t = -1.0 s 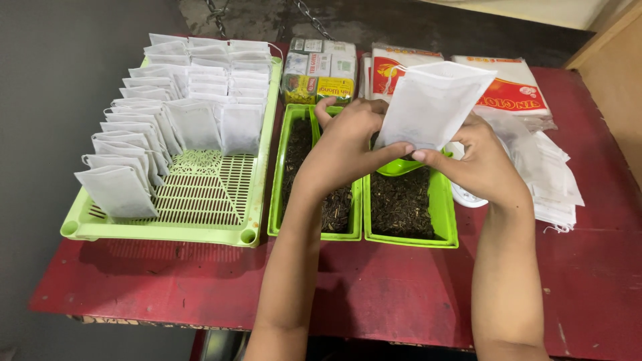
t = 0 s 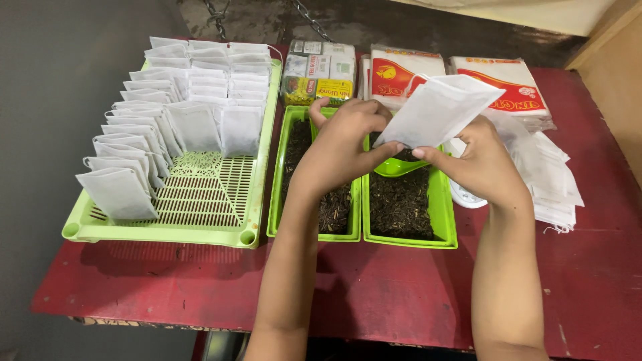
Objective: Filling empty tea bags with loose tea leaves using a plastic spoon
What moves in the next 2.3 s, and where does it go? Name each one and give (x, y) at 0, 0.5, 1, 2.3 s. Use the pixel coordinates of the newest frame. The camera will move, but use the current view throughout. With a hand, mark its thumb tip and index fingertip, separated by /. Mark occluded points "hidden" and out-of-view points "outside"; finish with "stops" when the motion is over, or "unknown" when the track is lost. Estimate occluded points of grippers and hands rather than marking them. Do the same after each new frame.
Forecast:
white drawstring tea bag: (437, 110) (437, 110) (447, 129) (426, 137)
left hand: (402, 148)/(386, 148) (402, 152)/(394, 151) (407, 176)/(388, 157) (402, 169)/(387, 153)
right hand: (415, 149)/(420, 147) (415, 149)/(418, 146) (408, 162)/(409, 124) (427, 135)/(433, 127)

